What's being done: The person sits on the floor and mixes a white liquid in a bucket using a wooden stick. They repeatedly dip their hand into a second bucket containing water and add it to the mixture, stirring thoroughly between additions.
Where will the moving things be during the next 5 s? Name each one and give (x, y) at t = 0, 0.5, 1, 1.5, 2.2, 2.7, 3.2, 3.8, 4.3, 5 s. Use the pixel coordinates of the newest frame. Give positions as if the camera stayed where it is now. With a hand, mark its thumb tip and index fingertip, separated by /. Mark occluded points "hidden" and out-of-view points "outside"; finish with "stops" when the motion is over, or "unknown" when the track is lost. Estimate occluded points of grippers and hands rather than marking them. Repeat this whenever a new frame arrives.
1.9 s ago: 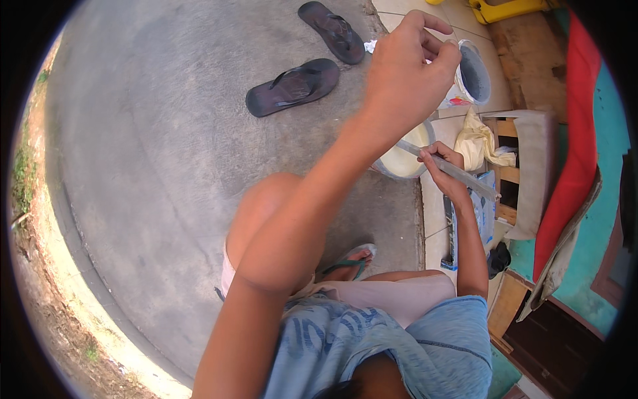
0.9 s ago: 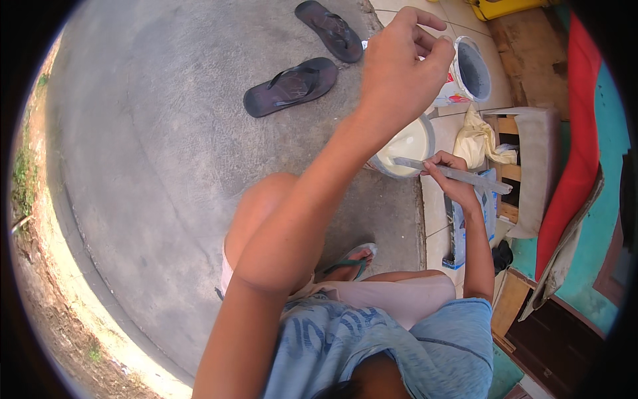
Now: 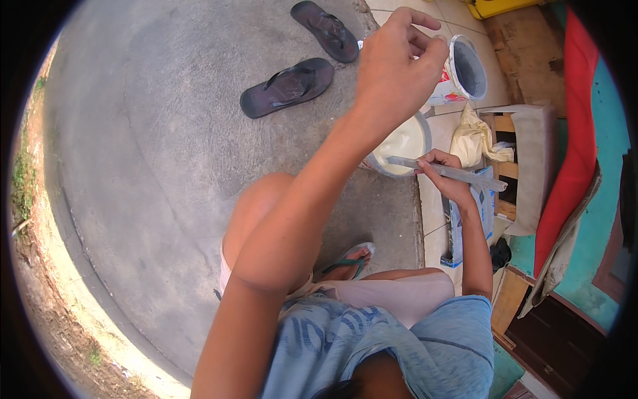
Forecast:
wooden stirring stick: (449, 172) (455, 117) (463, 110) (458, 166) (451, 172) (455, 166) (450, 168) (462, 154) (461, 130) (459, 155)
left hand: (444, 46)/(433, 30) (445, 44)/(434, 28) (445, 42)/(436, 26) (439, 39)/(430, 22) (434, 36)/(426, 20) (439, 39)/(431, 21) (442, 39)/(430, 22) (441, 41)/(432, 24) (451, 47)/(441, 30) (447, 44)/(434, 27)
right hand: (421, 160)/(422, 165) (421, 111)/(422, 116) (428, 106)/(430, 110) (433, 158)/(436, 165) (424, 162)/(426, 167) (430, 152)/(431, 157) (428, 153)/(430, 157) (439, 143)/(440, 149) (427, 117)/(425, 125) (438, 140)/(438, 146)

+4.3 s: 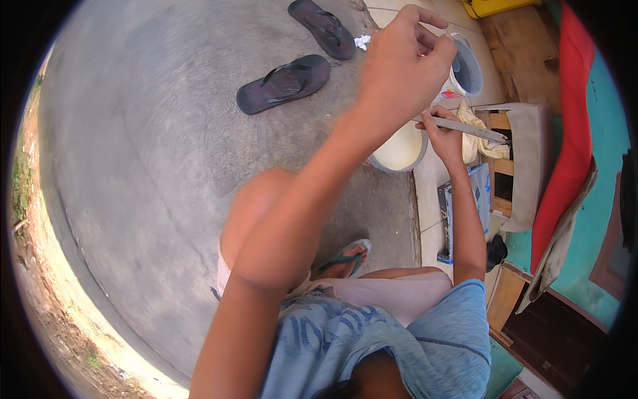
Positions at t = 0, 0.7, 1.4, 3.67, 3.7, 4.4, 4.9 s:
wooden stirring stick: (457, 126) (455, 151) (461, 174) (489, 181) (489, 181) (474, 162) (406, 109)
left hand: (448, 43)/(438, 27) (444, 39)/(432, 24) (440, 37)/(431, 22) (436, 29)/(425, 16) (436, 30)/(426, 16) (442, 32)/(431, 18) (437, 148)/(454, 103)
right hand: (422, 113)/(421, 121) (434, 136)/(434, 142) (496, 191)/(490, 188) (527, 209)/(520, 205) (527, 209)/(520, 206) (465, 148)/(459, 154) (391, 129)/(400, 113)

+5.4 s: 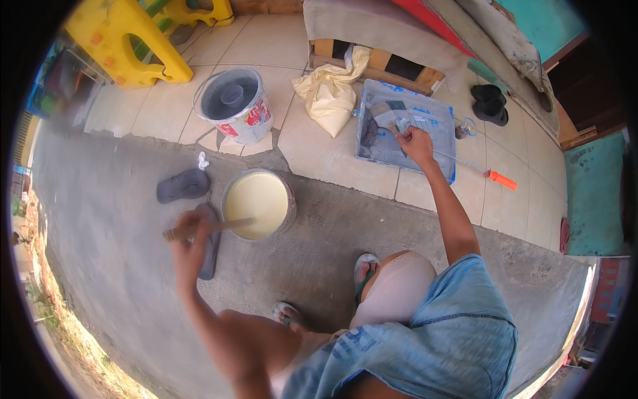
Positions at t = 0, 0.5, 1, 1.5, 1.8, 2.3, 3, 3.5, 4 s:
wooden stirring stick: (209, 228) (210, 223) (211, 224) (211, 219) (212, 217) (211, 221) (215, 223) (229, 223) (257, 227)
metal scraper with red handle: (388, 121) (397, 116) (375, 109) (334, 84) (332, 89) (335, 94) stops
orange-handled paint roller and paintbrush: (437, 150) (437, 150) (437, 150) (437, 150) (437, 150) (437, 150) (420, 146) (342, 145) (322, 158)
left hand: (204, 222)/(206, 216) (202, 217)/(204, 209) (205, 216)/(205, 209) (208, 212)/(209, 205) (209, 207)/(214, 200) (208, 212)/(212, 207) (215, 213)/(220, 206) (239, 209)/(245, 212) (273, 217)/(275, 222)
right hand: (393, 136)/(402, 136) (402, 131)/(405, 128) (383, 117)/(380, 129) (338, 99)/(347, 97) (339, 101)/(348, 99) (397, 136)/(413, 123) (417, 158)/(426, 157) (348, 151)/(351, 164) (321, 155)/(325, 171)

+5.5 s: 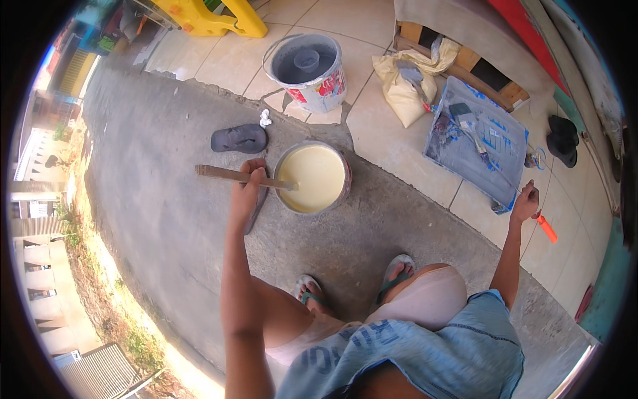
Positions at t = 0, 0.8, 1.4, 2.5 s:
wooden stirring stick: (246, 178) (267, 178) (265, 193) (269, 207)
orange-handled paint roller and paintbrush: (480, 148) (480, 148) (480, 148) (487, 247)
blue-gray paint tray: (477, 143) (477, 143) (477, 143) (492, 224)
left hand: (258, 171)/(263, 164) (285, 178)/(285, 143) (295, 196)/(289, 190) (301, 202)/(291, 206)
right hand: (527, 178)/(525, 186) (341, 151)/(335, 155) (524, 194)/(512, 196) (499, 292)/(486, 284)

